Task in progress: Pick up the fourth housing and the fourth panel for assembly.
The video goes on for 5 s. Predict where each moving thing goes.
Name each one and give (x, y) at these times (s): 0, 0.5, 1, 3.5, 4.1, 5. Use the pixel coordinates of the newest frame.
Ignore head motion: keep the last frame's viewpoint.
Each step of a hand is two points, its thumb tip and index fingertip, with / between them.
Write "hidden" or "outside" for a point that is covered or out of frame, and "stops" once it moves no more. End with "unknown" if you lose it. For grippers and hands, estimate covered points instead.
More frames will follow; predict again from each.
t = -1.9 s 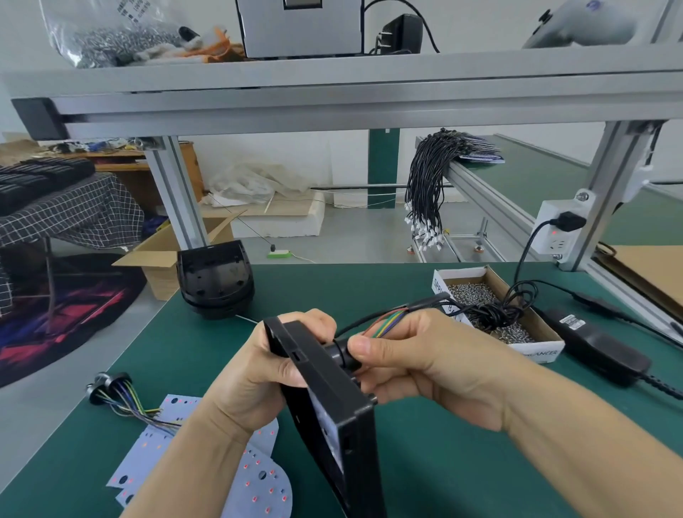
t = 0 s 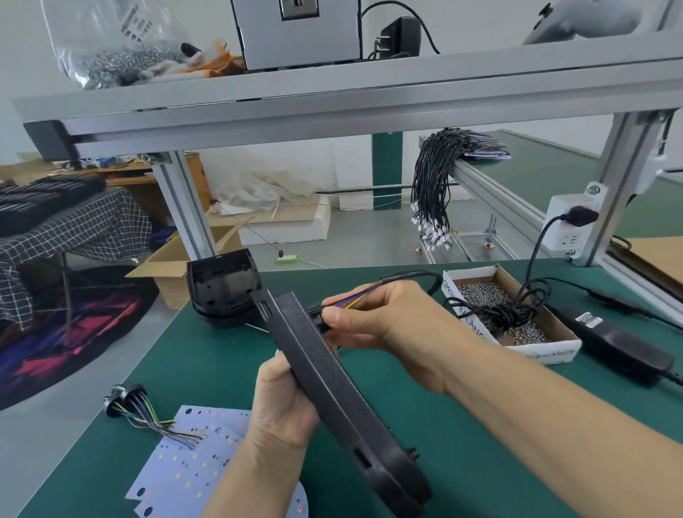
black housing with white LED panel: (339, 401) (322, 394) (354, 401) (353, 387) (388, 390) (403, 399)
right hand: (321, 324)/(319, 321) (325, 307)/(320, 306) (335, 328)/(326, 320) (352, 310)/(345, 312) (393, 359)/(386, 345) (383, 369)/(381, 329)

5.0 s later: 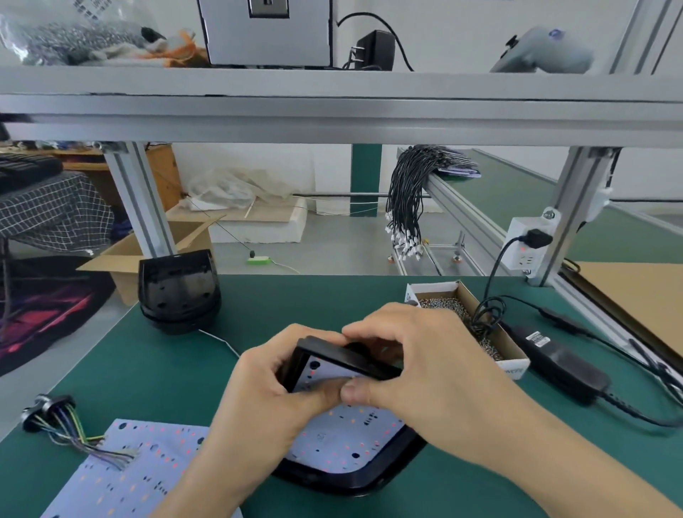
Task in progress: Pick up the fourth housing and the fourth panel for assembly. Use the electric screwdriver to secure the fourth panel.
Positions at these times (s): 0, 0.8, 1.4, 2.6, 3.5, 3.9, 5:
black housing with white LED panel: (347, 422) hidden (315, 492) (345, 455) (375, 451) (413, 462) (413, 462)
teal electric screwdriver: hidden (470, 424) (470, 424) (470, 424) (640, 332) outside outside
left hand: (370, 394)/(361, 351) (314, 340)/(312, 322) (340, 355)/(340, 347) (334, 383)/(328, 376) (318, 387)/(303, 368) (345, 353)/(322, 320) (480, 341)/(484, 345)
right hand: (328, 390)/(331, 346) (350, 315)/(347, 267) (340, 368)/(334, 357) (367, 404)/(375, 386) (553, 344)/(585, 343) (659, 349)/outside (634, 366)/(643, 357)

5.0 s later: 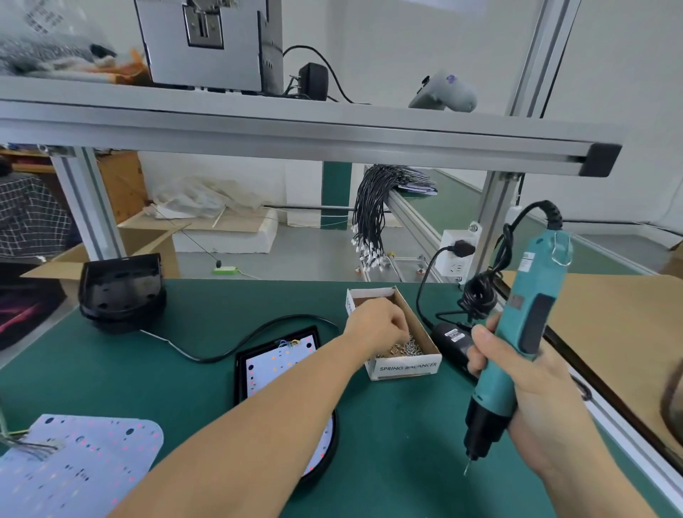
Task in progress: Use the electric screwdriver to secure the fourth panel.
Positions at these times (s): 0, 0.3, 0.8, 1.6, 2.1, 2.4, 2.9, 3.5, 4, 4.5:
teal electric screwdriver: (520, 331) (482, 332) (427, 322) (529, 313) (499, 308) (487, 309) (471, 308) (419, 288) (365, 277) (358, 268)
left hand: (402, 335)/(405, 340) (369, 318)/(374, 310) (321, 349)/(328, 340) (384, 346)/(397, 351) (385, 340)/(387, 346) (383, 343)/(388, 348) (385, 349)/(382, 358) (262, 358)/(277, 345) (243, 384)/(251, 375) (243, 386)/(255, 377)
right hand: (477, 340)/(489, 334) (433, 338)/(452, 327) (379, 338)/(406, 329) (465, 318)/(495, 317) (432, 324)/(465, 316) (434, 320)/(457, 315) (417, 318)/(443, 314) (376, 276)/(404, 283) (345, 247)/(366, 258) (327, 245)/(357, 254)

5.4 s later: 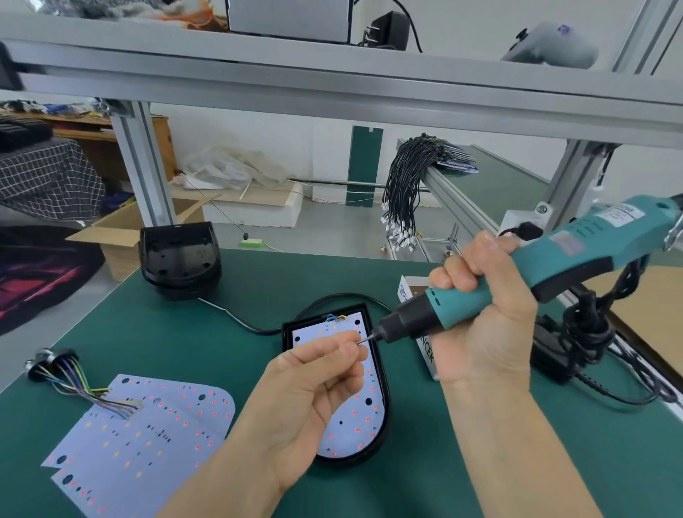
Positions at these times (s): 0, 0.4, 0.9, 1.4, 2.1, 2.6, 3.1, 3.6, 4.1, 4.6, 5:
black housing with white LED panel: (357, 401) (357, 401) (335, 384) (347, 387) (347, 387) (346, 388) (347, 387) (344, 389) (360, 400) stops
teal electric screwdriver: (528, 272) (524, 271) (508, 254) (481, 244) (445, 253) (427, 249) (425, 251) (531, 226) (601, 240) (624, 248) (626, 246)
small silver screw: (359, 343) (361, 343) (368, 329) (378, 330) (371, 338) (369, 338) (369, 340) hidden hidden hidden hidden
left hand: (357, 360)/(368, 347) (360, 359)/(372, 346) (308, 347)/(266, 364) (328, 355)/(316, 347) (329, 358)/(324, 353) (337, 356)/(319, 355) (331, 357)/(321, 356) (328, 359)/(316, 357) (441, 310)/(445, 313) (442, 335)/(445, 345) (441, 341)/(443, 354)
right hand: (468, 240)/(504, 258) (467, 243)/(495, 260) (447, 234)/(479, 251) (419, 243)/(445, 249) (388, 260)/(409, 265) (398, 266)/(398, 259) (398, 279)/(393, 262) (567, 204)/(509, 216) (591, 205)/(564, 231) (597, 218)/(579, 237) (602, 218)/(586, 237)

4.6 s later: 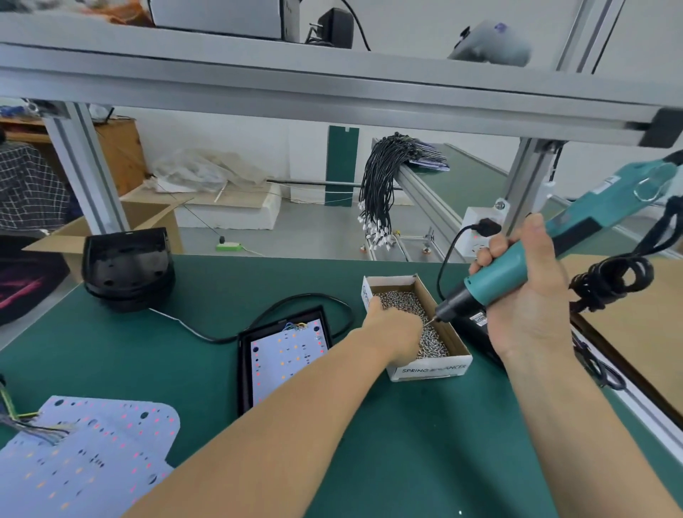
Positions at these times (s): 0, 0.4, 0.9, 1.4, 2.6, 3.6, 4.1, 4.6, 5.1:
black housing with white LED panel: (284, 358) (284, 358) (284, 358) (284, 358) (284, 358) (284, 358) (284, 358) (295, 389) (317, 379)
teal electric screwdriver: (555, 244) (557, 242) (536, 244) (494, 237) (478, 229) (465, 266) (450, 276) (433, 306) (408, 323)
small silver screw: hidden hidden hidden (326, 314) (318, 315) (322, 318) (306, 317) (306, 380) (303, 421)
left hand: (401, 335)/(402, 346) (400, 342)/(400, 355) (381, 304)/(381, 300) (326, 323)/(334, 316) (319, 324)/(326, 314) (320, 324)/(328, 318) (319, 330)/(330, 307) (274, 374)/(218, 398) (293, 369)/(281, 368)
right hand: (529, 215)/(516, 233) (534, 215)/(521, 234) (550, 209)/(505, 235) (545, 204)/(479, 216) (502, 199)/(447, 217) (503, 239)/(447, 252) (497, 247)/(439, 259) (460, 271)/(416, 289) (410, 301)/(385, 314)

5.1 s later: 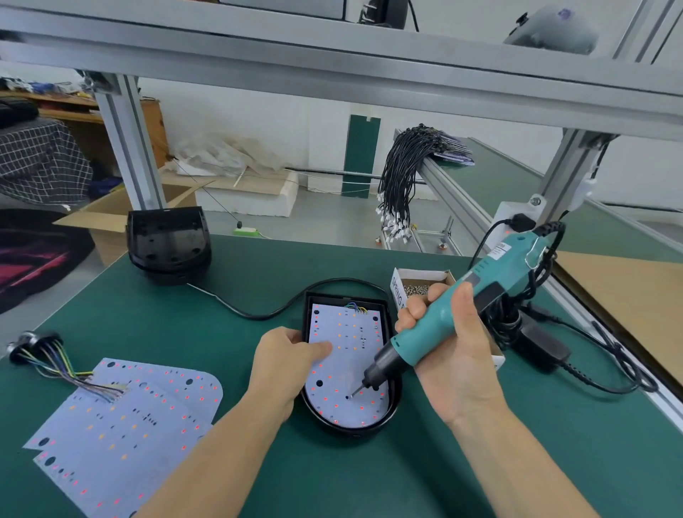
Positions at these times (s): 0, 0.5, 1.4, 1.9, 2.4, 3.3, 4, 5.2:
black housing with white LED panel: (348, 361) (346, 360) (343, 361) (355, 355) (363, 359) (361, 345) stops
teal electric screwdriver: (461, 308) (442, 292) (410, 283) (450, 286) (441, 266) (584, 257) (592, 259) (488, 236)
left hand: (328, 349)/(316, 347) (327, 347)/(309, 351) (326, 351)/(292, 345) (332, 342)/(311, 346) (342, 347)/(315, 343) (433, 329)/(434, 336) (444, 322)/(455, 321) (336, 307)/(331, 292)
right hand: (469, 285)/(433, 298) (439, 280)/(414, 292) (383, 323)/(359, 308) (426, 296)/(407, 295) (510, 249)/(407, 270) (608, 214)/(580, 235) (626, 216)/(595, 242) (523, 201)/(470, 215)

